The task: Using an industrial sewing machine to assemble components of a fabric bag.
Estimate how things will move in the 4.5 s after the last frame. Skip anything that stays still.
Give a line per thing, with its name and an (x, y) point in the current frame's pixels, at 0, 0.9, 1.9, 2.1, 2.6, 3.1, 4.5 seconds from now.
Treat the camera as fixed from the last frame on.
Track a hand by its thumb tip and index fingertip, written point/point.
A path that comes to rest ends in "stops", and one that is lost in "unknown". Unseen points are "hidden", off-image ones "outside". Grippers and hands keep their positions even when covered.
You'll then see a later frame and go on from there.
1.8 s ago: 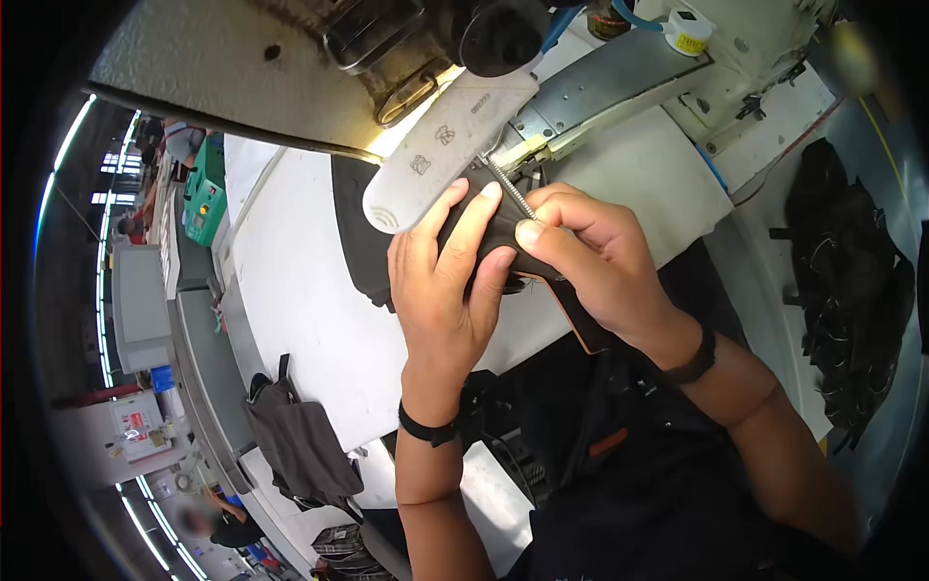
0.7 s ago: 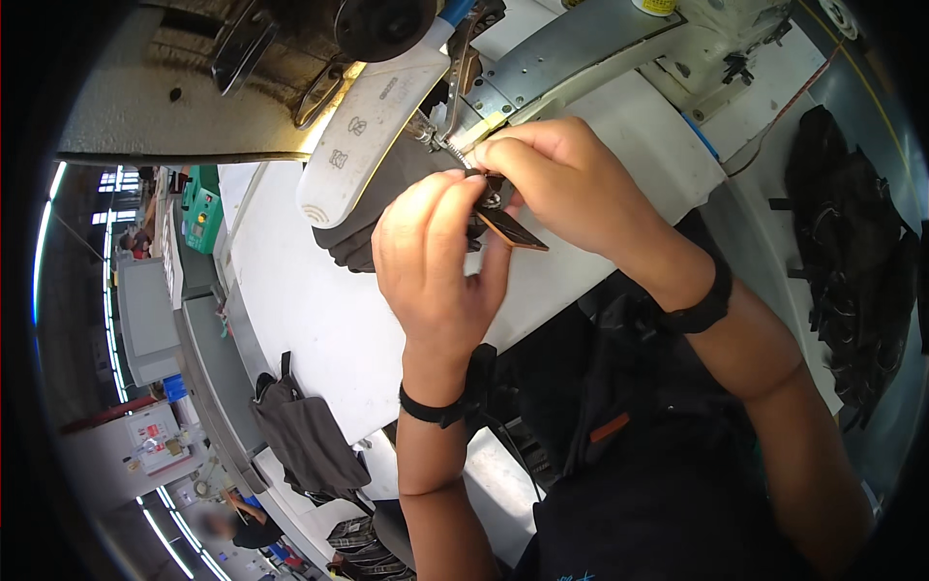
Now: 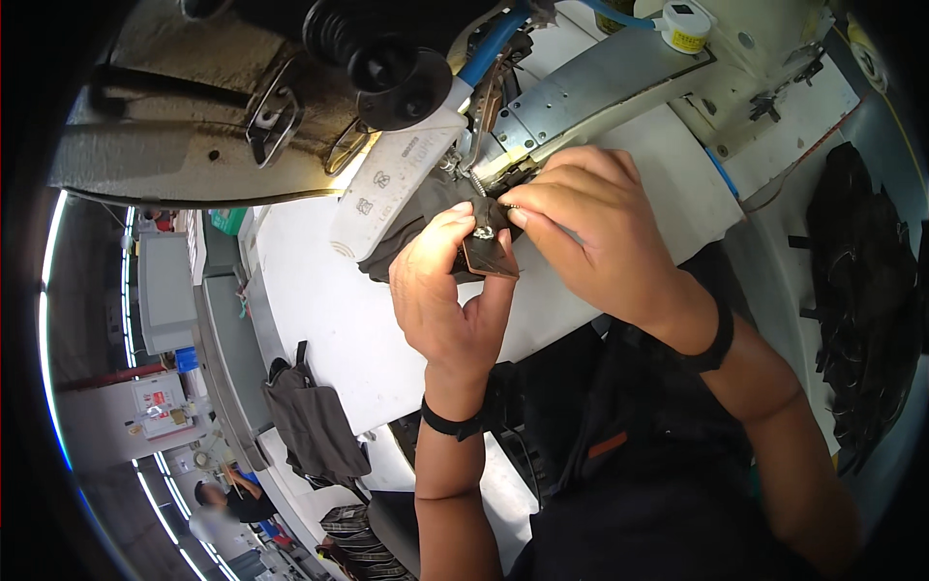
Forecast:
dark olive zippered bag with plaid lining: (436, 211) (416, 222) (417, 219) (413, 222) (445, 204) (415, 232) (419, 223)
left hand: (504, 234)/(466, 216) (505, 211)/(482, 194) (504, 204)/(479, 185) (502, 201)/(476, 183) (492, 211)/(470, 191) (489, 206)/(481, 186) (492, 208)/(479, 188)
right hand: (524, 218)/(518, 208) (535, 156)/(514, 134) (541, 166)/(559, 166) (534, 158)/(553, 161) (523, 148)/(555, 156) (515, 133)/(552, 135) (522, 149)/(553, 146)

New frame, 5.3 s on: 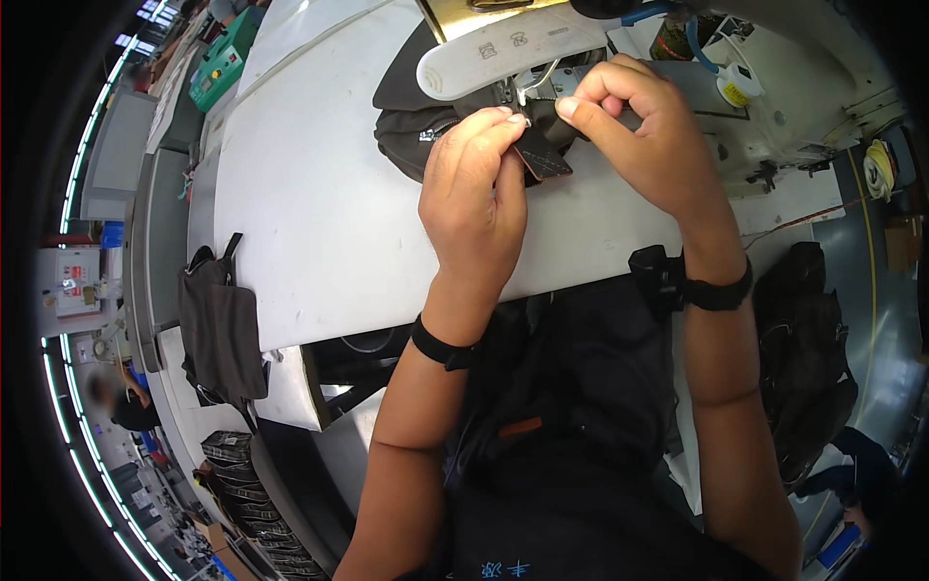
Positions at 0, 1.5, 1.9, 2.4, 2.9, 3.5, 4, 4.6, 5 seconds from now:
dark olive zippered bag with plaid lining: (436, 128) (493, 128) (495, 129) (505, 130) stops
left hand: (507, 144)/(519, 127) (473, 104)/(475, 100) (475, 107)/(481, 101) (481, 105)/(484, 100) (480, 95)/(483, 93) (487, 107)/(484, 95) (488, 106)/(482, 89) (480, 103)/(479, 88) (479, 101)/(476, 85)
right hand: (566, 108)/(596, 117) (518, 128)/(528, 133) (520, 124)/(535, 137) (523, 116)/(534, 137) (523, 110)/(534, 136) (538, 100)/(573, 121) (542, 103)/(567, 103) (535, 91)/(568, 107) (534, 94)/(570, 115)

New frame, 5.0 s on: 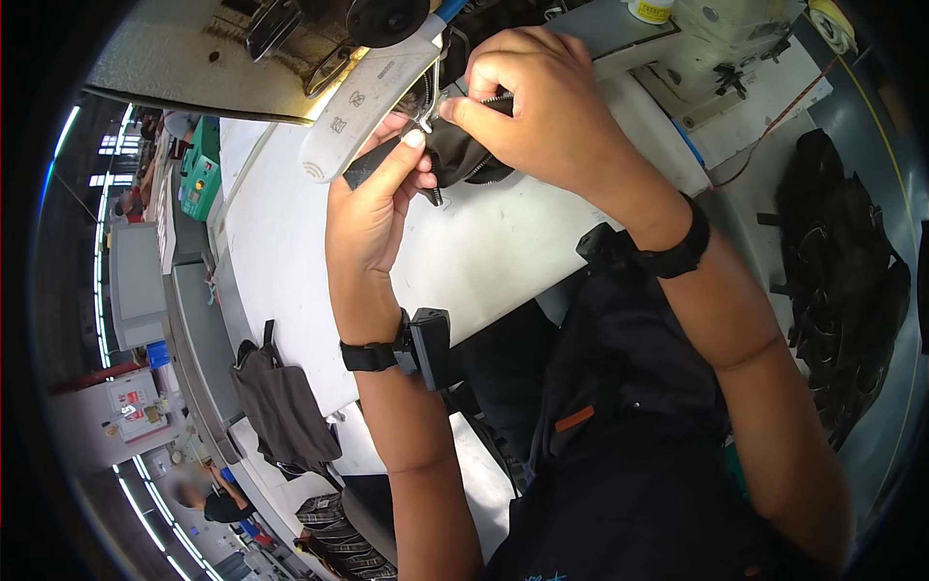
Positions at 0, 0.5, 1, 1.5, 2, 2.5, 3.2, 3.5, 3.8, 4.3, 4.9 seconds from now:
dark olive zippered bag with plaid lining: (453, 148) (455, 146) (459, 149) (463, 148) (470, 148) (466, 148) (440, 140) (441, 94) (450, 79) (433, 82) (474, 62)
left hand: (412, 135)/(407, 120) (414, 131)/(401, 111) (429, 131)/(399, 112) (438, 138)/(411, 114) (445, 139)/(416, 118) (440, 136)/(412, 112) (405, 164)/(408, 163) (388, 138)/(399, 139) (385, 135)/(409, 115) (369, 124)/(400, 103) (384, 91)/(410, 78)
right hand: (457, 107)/(498, 111) (452, 99)/(491, 98) (457, 99)/(485, 93) (455, 108)/(489, 98) (459, 110)/(492, 103) (458, 101)/(476, 91) (466, 127)/(490, 118) (471, 186)/(476, 164) (493, 139)/(486, 111) (476, 77)/(468, 64) (510, 112)/(485, 65)

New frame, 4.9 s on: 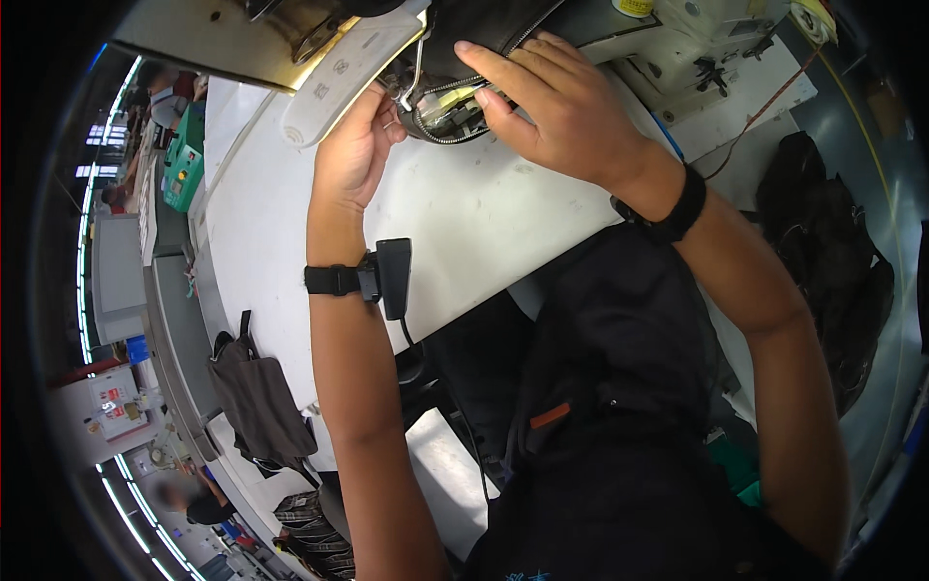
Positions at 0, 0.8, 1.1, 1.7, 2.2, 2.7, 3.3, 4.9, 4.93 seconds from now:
dark olive zippered bag with plaid lining: (457, 51) (449, 61) (443, 61) (422, 94) (439, 127) (426, 143) (431, 164) (428, 152) (428, 157)
left hand: (368, 79)/(394, 67) (473, 125)/(381, 107) (440, 161)/(387, 111) (439, 182)/(412, 131) (406, 121)/(381, 108) (415, 121)/(394, 107) (412, 124)/(403, 115) (395, 116)/(393, 103) (397, 117)/(395, 106)
right hand: (489, 99)/(467, 52) (509, 64)/(499, 44) (511, 86)/(491, 65) (493, 120)/(472, 103) (430, 151)/(444, 182) (434, 147)/(443, 177) (438, 143)/(443, 171) (450, 162)/(469, 152) (472, 161)/(478, 145)

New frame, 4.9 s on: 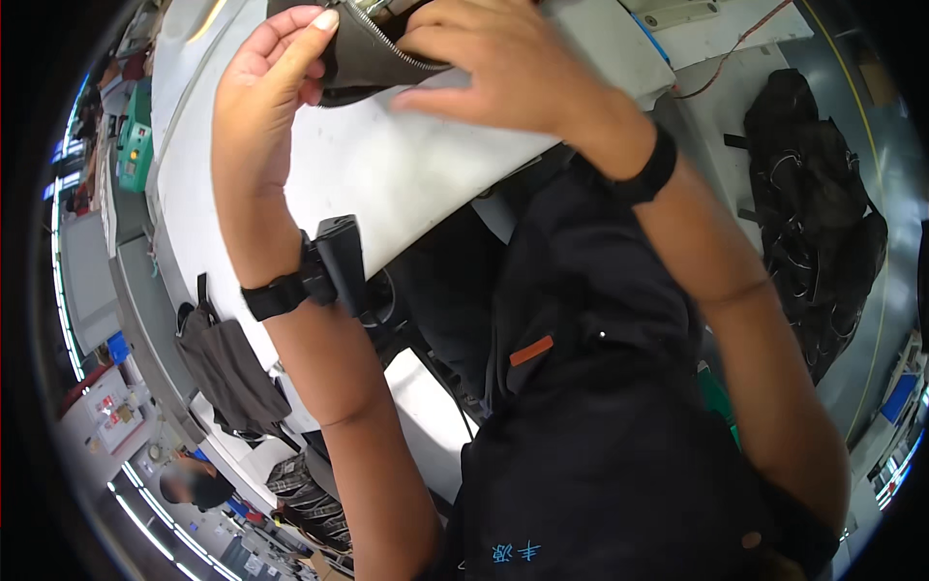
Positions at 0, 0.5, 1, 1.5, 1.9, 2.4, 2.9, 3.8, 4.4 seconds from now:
dark olive zippered bag with plaid lining: (363, 61) (386, 125) (416, 140) (409, 134) (402, 135) (404, 139) (409, 126) (399, 127) (408, 124)
left hand: (325, 23)/(326, 17) (305, 50)/(288, 37) (377, 183)/(264, 169) (305, 212)/(262, 161) (326, 226)/(275, 178) (460, 151)/(393, 105) (439, 182)/(410, 145) (455, 182)/(426, 139) (440, 184)/(415, 144)
right hand: (413, 57)/(422, 41) (343, 182)/(441, 168) (491, 202)/(532, 201) (509, 223)/(535, 193) (471, 149)/(475, 109) (452, 150)/(429, 129) (459, 165)/(458, 151) (458, 161)/(441, 131) (458, 163)/(438, 133)

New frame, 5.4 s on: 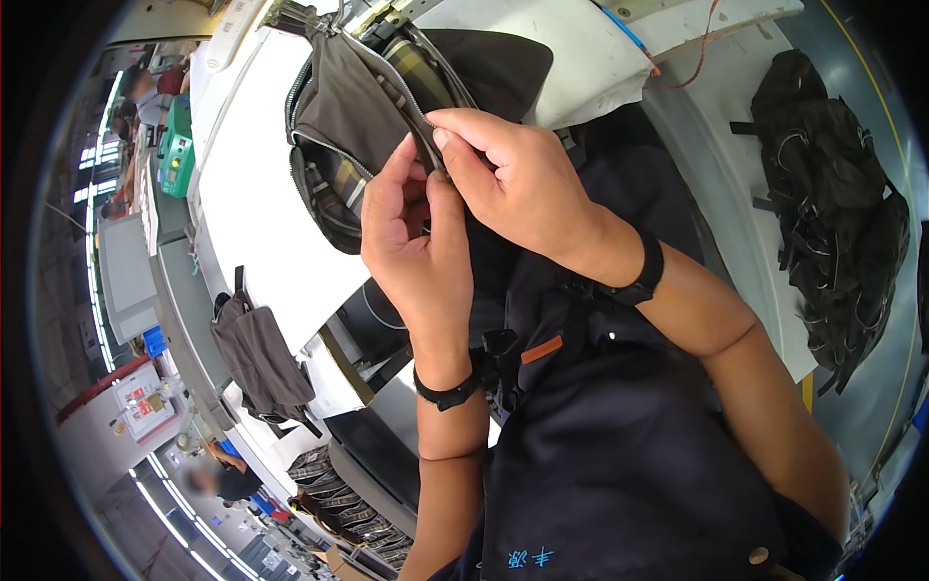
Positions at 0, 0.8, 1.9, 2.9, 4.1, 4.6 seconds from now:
dark olive zippered bag with plaid lining: (399, 128) (382, 135) (412, 154) (415, 157) (380, 113) (362, 108)
left hand: (437, 174)/(412, 141) (511, 188)/(438, 127) (419, 82)/(427, 58) (416, 103)/(407, 113) (366, 141)/(354, 84) (358, 155)/(328, 101)
right hand: (444, 144)/(434, 127) (448, 124)/(434, 127) (443, 126)/(450, 130) (441, 129)/(450, 131) (393, 143)/(467, 170) (392, 132)/(420, 184)

